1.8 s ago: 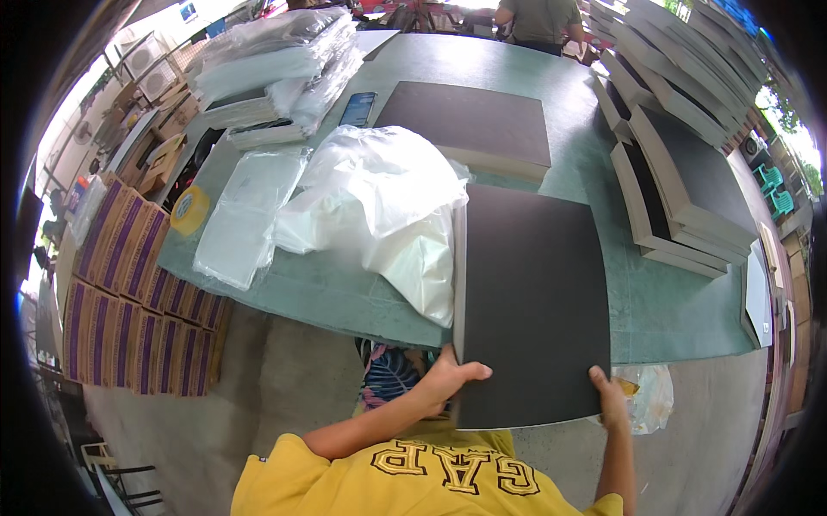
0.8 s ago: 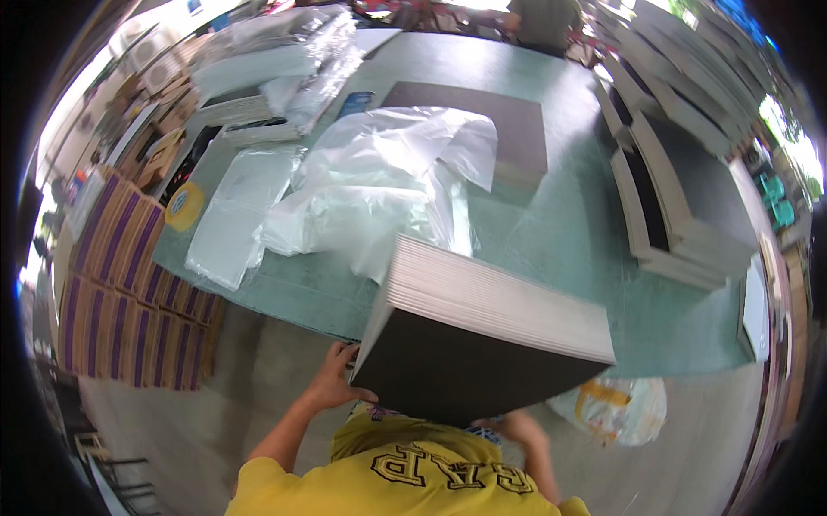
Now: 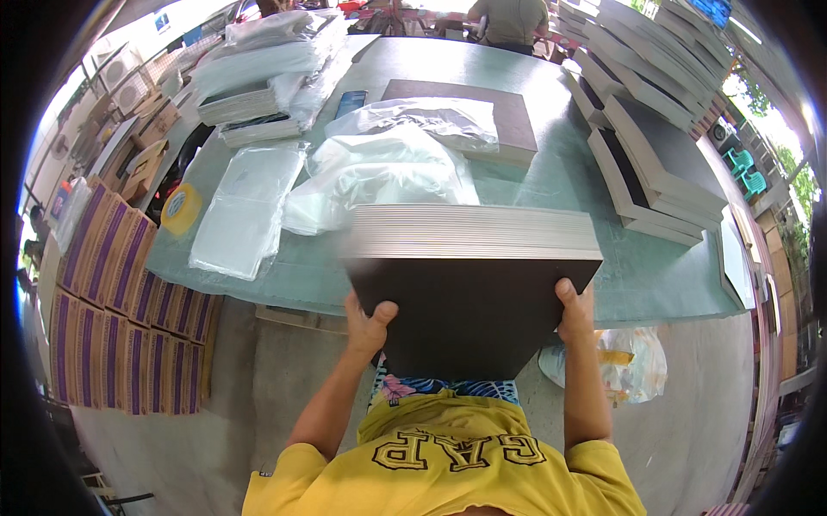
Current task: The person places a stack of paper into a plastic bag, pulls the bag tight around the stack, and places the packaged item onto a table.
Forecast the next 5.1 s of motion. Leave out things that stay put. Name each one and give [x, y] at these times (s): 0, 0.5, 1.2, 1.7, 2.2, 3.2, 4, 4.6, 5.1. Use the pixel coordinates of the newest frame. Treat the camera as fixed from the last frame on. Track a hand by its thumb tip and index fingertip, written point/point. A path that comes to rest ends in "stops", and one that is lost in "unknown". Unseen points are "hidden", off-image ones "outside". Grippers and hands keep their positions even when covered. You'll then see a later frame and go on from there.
stack of black-and-white boards: [468, 294] [485, 306] [480, 326] [477, 322] [470, 300] [488, 333] [518, 331] [539, 348] [540, 341]
crumpled pile of plastic bags: [381, 181] [381, 181] [381, 181] [423, 195] [477, 172] [456, 171] stops
clear plastic bag: [416, 119] [416, 119] [421, 125] [401, 122] [437, 108] [440, 101] stops
left hand: [385, 304]/[377, 271] [349, 219]/[349, 207] [395, 125]/[390, 118] [378, 205]/[378, 153] [440, 169]/[436, 127] [341, 92]/[348, 86] [345, 105]/[355, 95] [354, 93]/[361, 92] [351, 94]/[360, 91]
right hand: [561, 284]/[565, 252] [576, 324]/[577, 284] [559, 343]/[561, 306] [575, 339]/[564, 305] [557, 312]/[556, 279] [530, 189]/[534, 179] [563, 307]/[594, 245] [577, 307]/[603, 260] [578, 311]/[603, 261]

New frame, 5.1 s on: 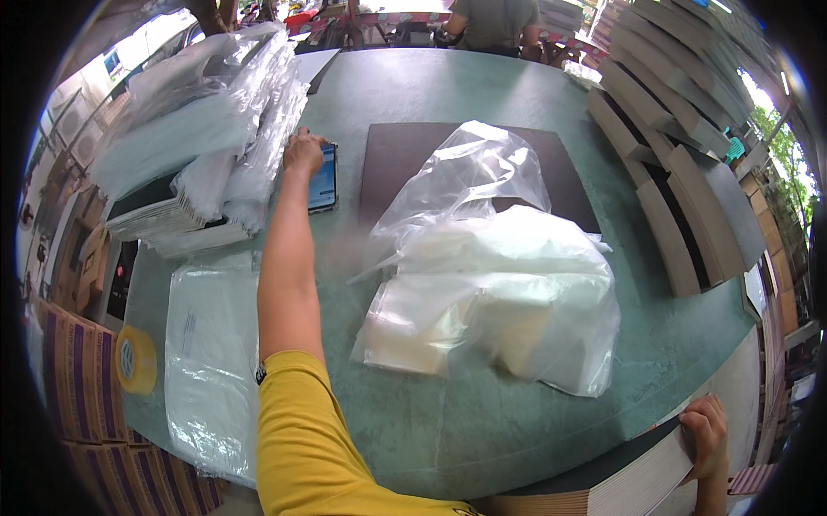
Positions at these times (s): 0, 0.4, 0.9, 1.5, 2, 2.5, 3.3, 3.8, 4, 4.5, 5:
stack of black-and-white boards: [607, 484] [605, 480] [607, 484] [532, 469] [540, 452] [584, 467] [523, 426] stops
clear plastic bag: [468, 174] [468, 174] [468, 174] [468, 174] [468, 174] [468, 174] outside outside outside outside outside
left hand: [311, 146]/[323, 139] [309, 149]/[322, 143] [296, 136]/[305, 113] outside outside/[516, 482] [393, 169]/[364, 154] outside outside outside outside outside
right hand: [654, 473]/[686, 422] [658, 464]/[684, 419] [652, 476]/[685, 420] outside/[655, 467] [661, 484]/[704, 391] [695, 470]/[699, 391] outside outside [677, 475]/[645, 493] outside outside

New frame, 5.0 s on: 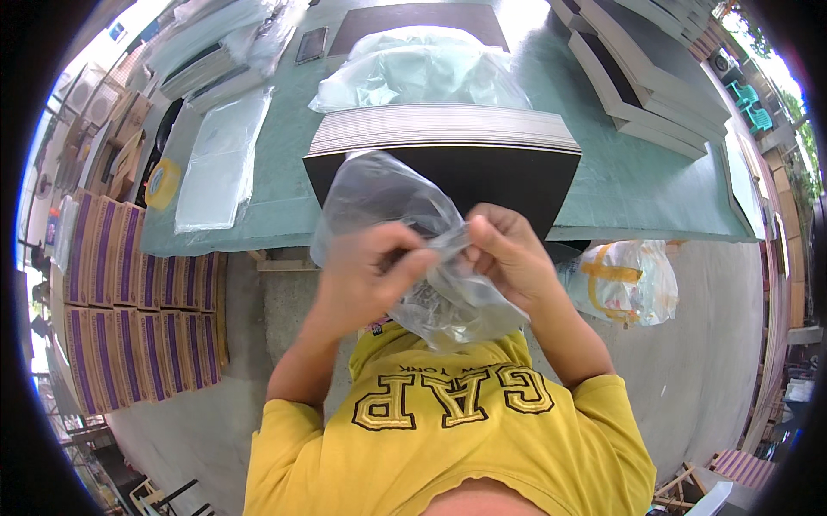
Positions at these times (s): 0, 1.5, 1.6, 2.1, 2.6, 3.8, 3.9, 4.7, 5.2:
stack of black-and-white boards: [446, 168] [446, 168] [446, 168] [446, 168] [446, 168] [446, 168] [448, 182] [445, 199] [445, 199]
clear plastic bag: [413, 245] [465, 272] [490, 270] [533, 262] [478, 262] [426, 199] [437, 213] [447, 376] [430, 370]
left hand: [425, 262]/[415, 259] [464, 191]/[493, 109] [470, 200]/[512, 118] [442, 241]/[451, 249] [363, 236]/[367, 219] [284, 204]/[288, 141] [291, 220]/[315, 159] [336, 334]/[356, 326] [304, 348]/[329, 338]
right hand: [476, 221]/[471, 235] [504, 139]/[493, 115] [555, 142]/[542, 119] [568, 269]/[546, 233] [575, 408]/[570, 400] [589, 212]/[568, 158] [602, 221]/[581, 163] [546, 324]/[528, 314] [603, 265]/[578, 278]

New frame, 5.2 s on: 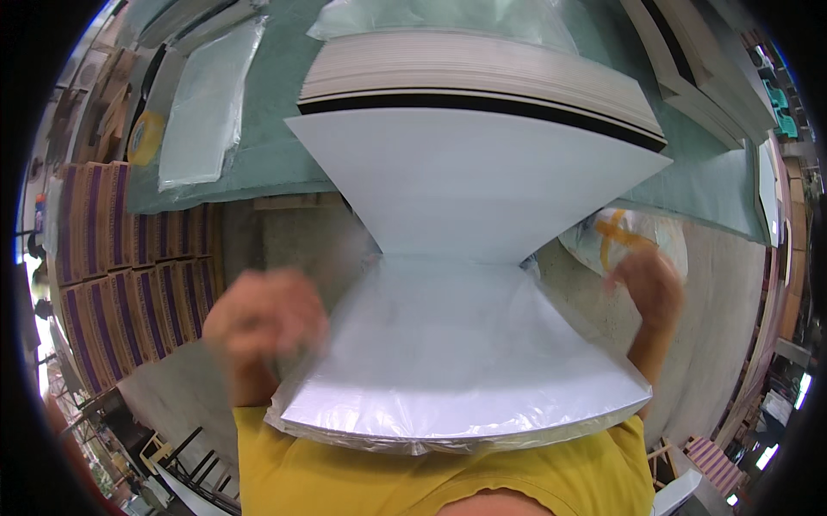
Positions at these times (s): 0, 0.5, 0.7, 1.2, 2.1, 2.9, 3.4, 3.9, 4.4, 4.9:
stack of black-and-white boards: [472, 148] [472, 148] [472, 148] [540, 159] [539, 162] [534, 160] [481, 137] [481, 137] [469, 160] [567, 151]
crumpled pile of plastic bags: [439, 15] [439, 15] [439, 15] [439, 15] [439, 15] [439, 15] [469, 6] [462, 1] stops
clear plastic bag: [459, 368] [459, 368] [452, 319] [525, 210] [546, 244] [522, 255] [458, 309] [451, 254] [463, 201] [582, 156]
left hand: [307, 340]/[337, 324] [334, 257]/[337, 247] [261, 130]/[268, 128] outside outside outside [522, 49]/[531, 30] [282, 76]/[288, 78] [276, 207]/[301, 188] [464, 99]/[461, 92]
right hand: [655, 266]/[625, 272] [600, 265]/[560, 251] [579, 405]/[554, 357] [624, 221]/[650, 206] [634, 207]/[646, 191] [630, 218]/[646, 199] [634, 405]/[596, 319] [651, 176]/[646, 163] [652, 217]/[583, 164] [637, 207]/[629, 192]

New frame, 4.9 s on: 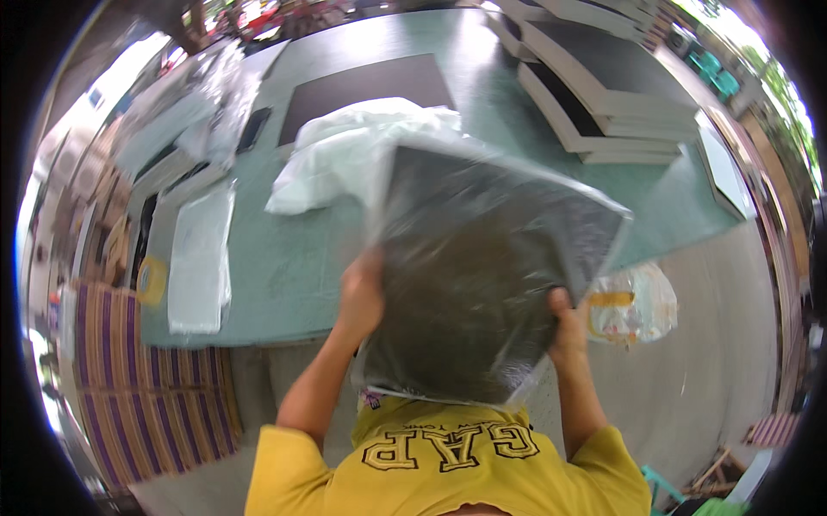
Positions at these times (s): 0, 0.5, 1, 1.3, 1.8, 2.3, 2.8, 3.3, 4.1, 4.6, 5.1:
stack of black-and-white boards: [476, 271] [559, 274] [556, 236] [556, 236] [556, 236] [556, 236] [556, 236] [566, 247] [563, 269] [528, 329] [398, 288]
clear plastic bag: [485, 273] [567, 278] [563, 234] [563, 234] [563, 234] [563, 234] [563, 234] [569, 245] [570, 269] [536, 329] [414, 283]
green plastic stool: hidden hidden [419, 355] [409, 368] [408, 386] [403, 388] [417, 401] hidden hidden hidden hidden
left hand: [376, 263]/[381, 250] [626, 218]/[614, 197] [416, 382]/[415, 384] [402, 384]/[377, 379] [409, 408]/[400, 397] [397, 415]/[369, 401] [430, 292]/[427, 286] [585, 182]/[544, 176] [587, 218]/[546, 205] [527, 318]/[500, 274] [361, 338]/[325, 280]
right hand: [553, 292]/[556, 275] [620, 309]/[601, 300] [594, 351]/[582, 370] [397, 353]/[395, 340] [386, 250]/[394, 227] [384, 279]/[387, 265] [680, 271]/[674, 268] [582, 330]/[552, 319] [548, 342]/[544, 329] [526, 395]/[531, 360] [495, 338]/[494, 305]

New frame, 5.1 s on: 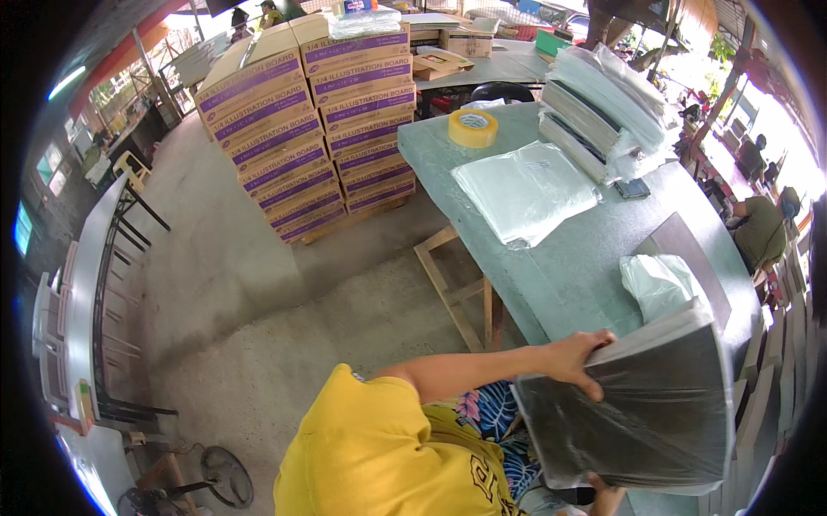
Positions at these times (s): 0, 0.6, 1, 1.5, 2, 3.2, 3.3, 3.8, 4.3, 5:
stack of black-and-white boards: [631, 406] [605, 423] [594, 397] [608, 402] [619, 402] [623, 408] [623, 408] [623, 408] [610, 410] [618, 406]
crumpled pile of plastic bags: [659, 284] [659, 284] [659, 284] [659, 284] [659, 284] [677, 329] [680, 330] [685, 332] [695, 336] [695, 336]
clear plastic bag: [631, 413] [607, 428] [599, 405] [616, 409] [620, 411] [705, 431] [633, 465] [598, 475] [588, 479] [588, 479]
clear plastic bag: hidden hidden hidden hidden hidden hidden hidden [698, 297] [620, 308] [617, 299]
left hand: [595, 403]/[614, 348] [565, 414]/[570, 361] [540, 390]/[547, 343] [545, 394]/[548, 351] [544, 363]/[539, 352] [648, 349]/[684, 340] [659, 340]/[686, 338] [700, 275]/[706, 270] [594, 332]/[597, 318] [589, 288]/[588, 278]
right hand: [584, 481]/[603, 466] [567, 487]/[572, 482] [561, 471]/[580, 460] [621, 465]/[627, 467] [621, 483]/[623, 482] outside/[612, 468] outside/[537, 482] outside/[519, 485] [652, 453]/[666, 449] [669, 487]/[686, 474]

